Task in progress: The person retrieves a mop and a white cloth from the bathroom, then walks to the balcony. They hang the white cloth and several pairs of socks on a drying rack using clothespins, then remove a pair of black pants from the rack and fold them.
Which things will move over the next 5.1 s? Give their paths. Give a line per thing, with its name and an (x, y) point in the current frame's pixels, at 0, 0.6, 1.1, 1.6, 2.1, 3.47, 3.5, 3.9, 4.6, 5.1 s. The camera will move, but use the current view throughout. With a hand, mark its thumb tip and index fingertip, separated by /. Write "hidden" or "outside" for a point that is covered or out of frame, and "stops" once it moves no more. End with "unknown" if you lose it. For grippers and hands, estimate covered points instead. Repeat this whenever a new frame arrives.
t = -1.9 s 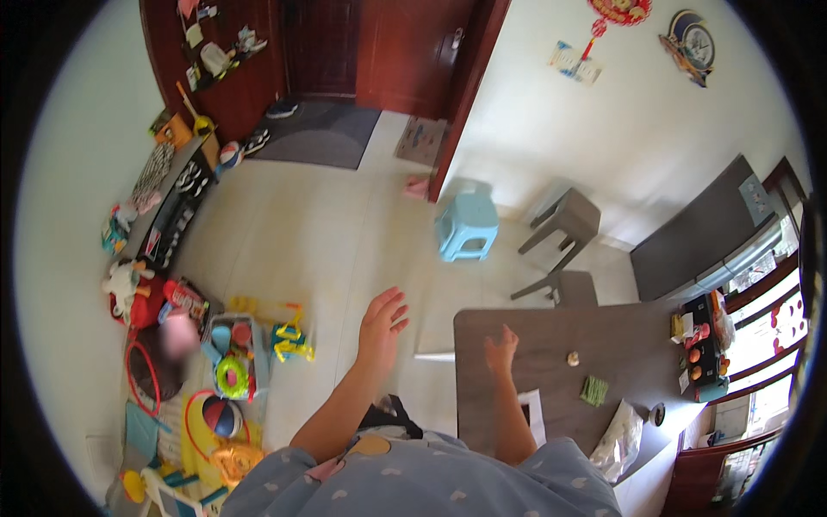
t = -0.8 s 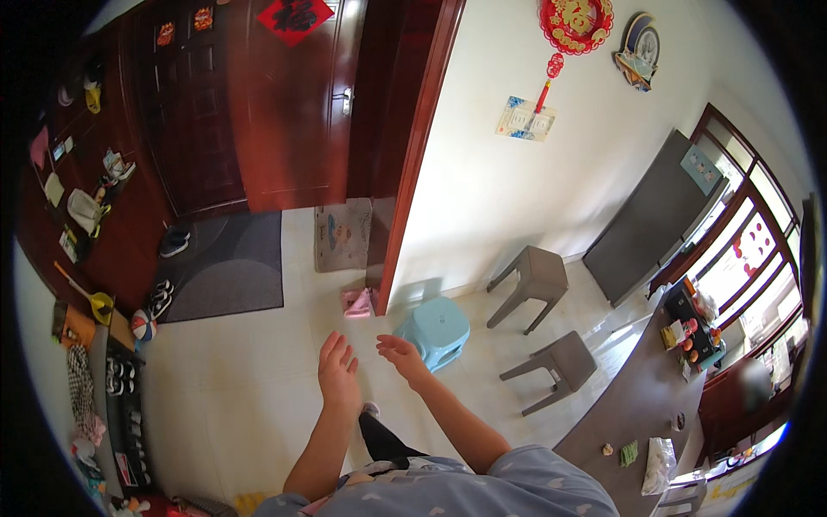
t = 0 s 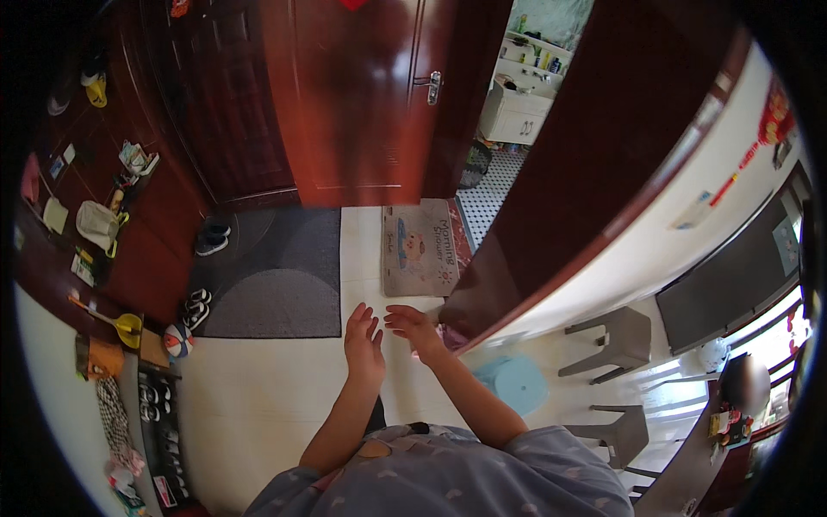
white cloth bundle: hidden (522, 89) (522, 89) (522, 89) (522, 89) (518, 98) (518, 99) (522, 97) (525, 92) (542, 85)
black socks: hidden (509, 87) (509, 87) (509, 87) (509, 87) (509, 87) (509, 87) (511, 87) (501, 96) (532, 85)
left hand: (365, 318)/(362, 305) (383, 194)/(388, 191) (437, 137)/(443, 137) (478, 116)/(482, 118) (521, 116)/(520, 119) (512, 99)/(509, 99) (512, 100)/(508, 101) (514, 89)/(510, 87) (497, 91)/(497, 92) (536, 84)/(539, 90)
right hand: (395, 319)/(387, 309) (413, 214)/(409, 213) (445, 151)/(438, 151) (485, 121)/(480, 120) (524, 121)/(521, 121) (523, 100)/(525, 104) (522, 100)/(523, 105) (524, 99)/(524, 103) (523, 92)/(522, 94) (544, 87)/(542, 88)

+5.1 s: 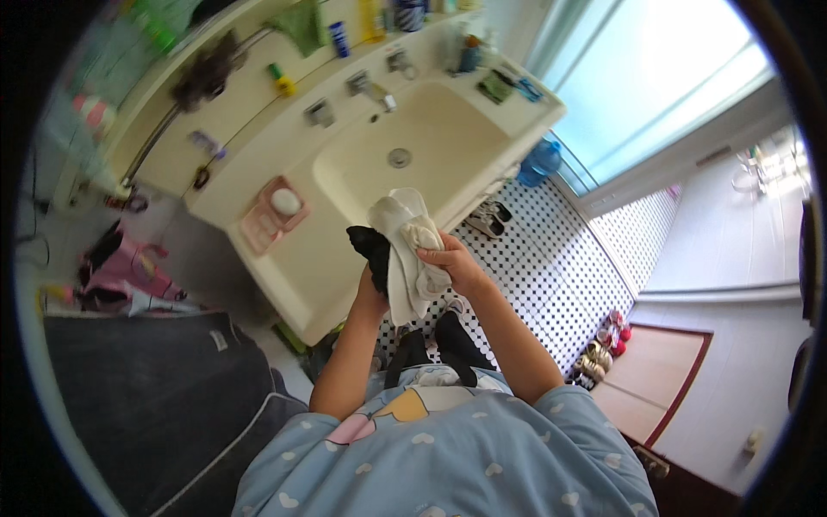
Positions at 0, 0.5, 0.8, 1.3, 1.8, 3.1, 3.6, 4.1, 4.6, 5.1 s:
white cloth bundle: (410, 252) (603, 261) (661, 271) (702, 232) (722, 213) (712, 129) (705, 113) (702, 103) (696, 92) (695, 88)
black socks: (371, 252) (573, 251) (636, 257) (684, 223) (710, 204) (704, 128) (702, 115) (700, 107) (693, 98) (693, 96)
mop with metal handle: (704, 131) (704, 131) (704, 131) (704, 131) (704, 131) (704, 131) (704, 131) (706, 113) (698, 94) (702, 79)
left hand: (385, 243)/(404, 236) (596, 257)/(593, 259) (649, 259)/(649, 261) (695, 229)/(692, 234) (719, 211)/(714, 214) (709, 129)/(706, 132) (702, 111)/(699, 113) (698, 100)/(694, 102) (691, 89)/(687, 91) (690, 86)/(685, 88)
right hand: (419, 251)/(412, 230) (591, 264)/(599, 241) (659, 266)/(660, 252) (698, 236)/(699, 227) (720, 216)/(719, 213) (712, 129)/(707, 128) (715, 148)/(713, 153) (717, 115)/(718, 113) (704, 88)/(703, 90) (707, 71)/(707, 75)

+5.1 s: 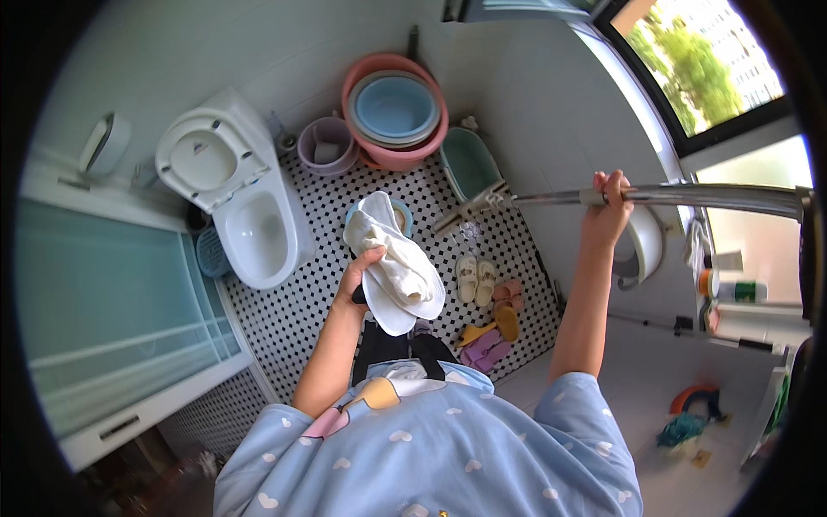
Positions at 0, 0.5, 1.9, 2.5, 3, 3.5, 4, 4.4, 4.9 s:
white cloth bundle: (395, 264) (352, 369) (210, 503) (157, 494) (129, 484) (115, 476) (119, 490) (116, 496) hidden
black socks: (358, 293) (349, 408) outside (170, 507) (140, 496) (123, 486) (126, 500) (114, 498) hidden
mop with metal handle: (594, 196) (470, 234) (149, 441) (118, 432) (91, 411) (84, 413) (82, 422) (80, 427) (80, 436)
left hand: (380, 249)/(396, 241) (336, 370)/(345, 350) (207, 512)/(205, 499) (154, 499)/(154, 490) (127, 489)/(127, 481) (115, 482)/(116, 478) (124, 502)/(119, 499) (116, 502)/(116, 500) unknown
right hand: (616, 172)/(611, 191) (438, 237)/(437, 260) (147, 492)/(153, 491) (114, 472)/(117, 471) (84, 444)/(87, 443) (79, 440)/(81, 440) (78, 445)/(79, 445) unknown

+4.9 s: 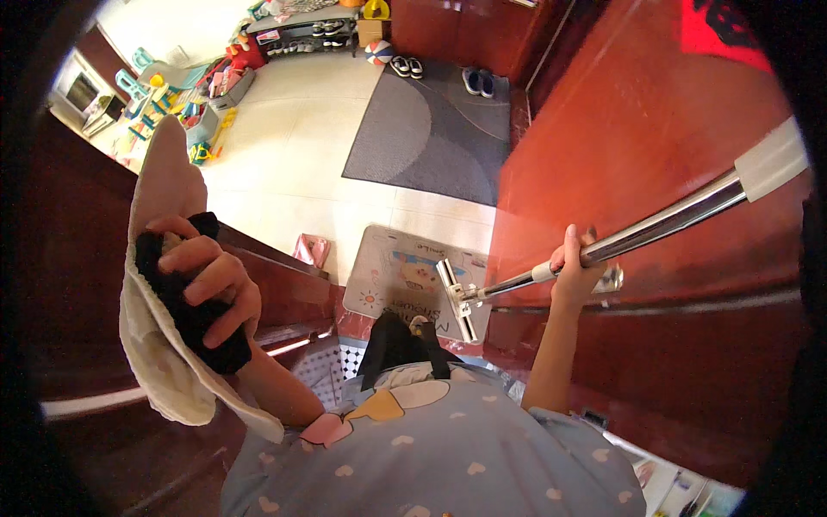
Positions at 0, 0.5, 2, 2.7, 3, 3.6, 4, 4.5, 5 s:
white cloth bundle: (155, 291) (175, 76) (145, 81) (98, 113) (88, 127) (71, 148) (66, 155) (58, 167) (55, 171)
black socks: (194, 297) (195, 82) (133, 94) (92, 121) (83, 137) (67, 156) (62, 163) (55, 173) (52, 177)
mop with metal handle: (566, 262) (482, 86) (182, 34) (119, 77) (104, 91) (87, 111) (77, 124) (64, 139) (59, 148)
left hand: (141, 269)/(151, 217) (166, 75)/(187, 42) (123, 90)/(129, 87) (85, 124)/(88, 119) (78, 136)/(81, 133) (64, 154)/(67, 151) (60, 161)/(63, 159) (53, 171)/(56, 169) (50, 175)/(53, 174)
right hand: (572, 226)/(572, 258) (483, 61)/(489, 81) (173, 37)/(179, 37) (113, 80)/(116, 80) (99, 94)/(102, 95) (84, 112)/(85, 112) (74, 125)/(76, 125) (62, 141)/(64, 141) (58, 149)/(59, 149)

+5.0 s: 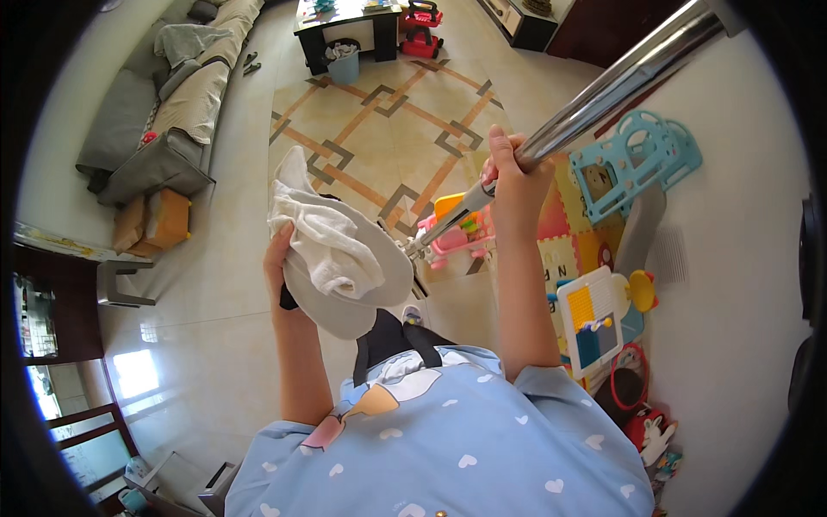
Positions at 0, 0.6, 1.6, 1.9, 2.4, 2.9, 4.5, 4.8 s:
white cloth bundle: (336, 249) (342, 37) outside outside outside (603, 10) (675, 54) (682, 59)
black socks: (288, 297) (303, 48) outside outside outside (593, 2) (670, 47) (677, 53)
mop with metal handle: (504, 176) (478, 22) (574, 7) (596, 11) (624, 25) (645, 36) (698, 77) (703, 80)
left hand: (285, 226)/(310, 205) (323, 18)/(337, 22) outside outside outside (603, 4)/(603, 9) (675, 49)/(675, 53) (682, 56)/(682, 59)
right hand: (493, 129)/(496, 157) (484, 3)/(482, 13) (581, 4)/(577, 7) (606, 9)/(601, 11) (631, 25)/(628, 25) (652, 36)/(649, 37) (702, 78)/(700, 77) (707, 82)/(705, 81)

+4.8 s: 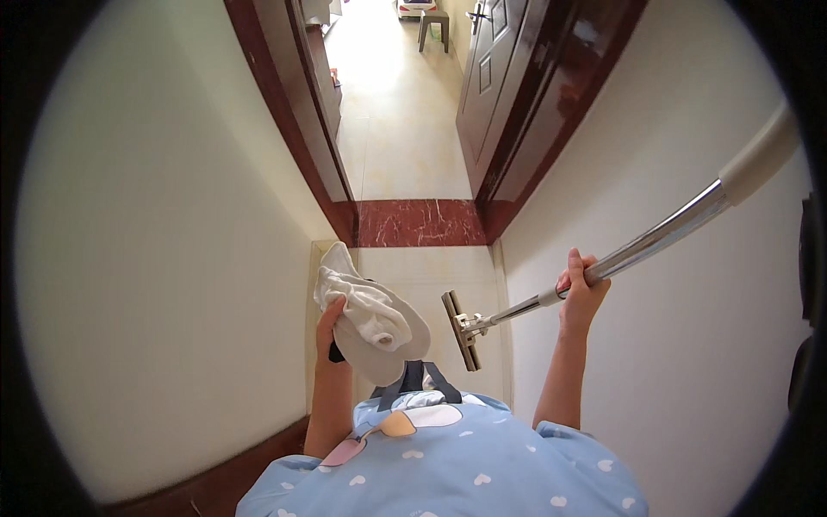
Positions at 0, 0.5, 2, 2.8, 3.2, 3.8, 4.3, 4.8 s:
white cloth bundle: (370, 317) (384, 130) outside outside outside outside stops
black socks: (336, 352) (352, 149) outside outside outside outside stops
mop with metal handle: (569, 287) (542, 112) outside outside outside outside outside outside
left hand: (339, 291)/(353, 278) (362, 114)/(373, 114) outside outside outside outside stops
right hand: (578, 243)/(578, 269) (548, 90)/(550, 106) outside outside outside outside outside outside

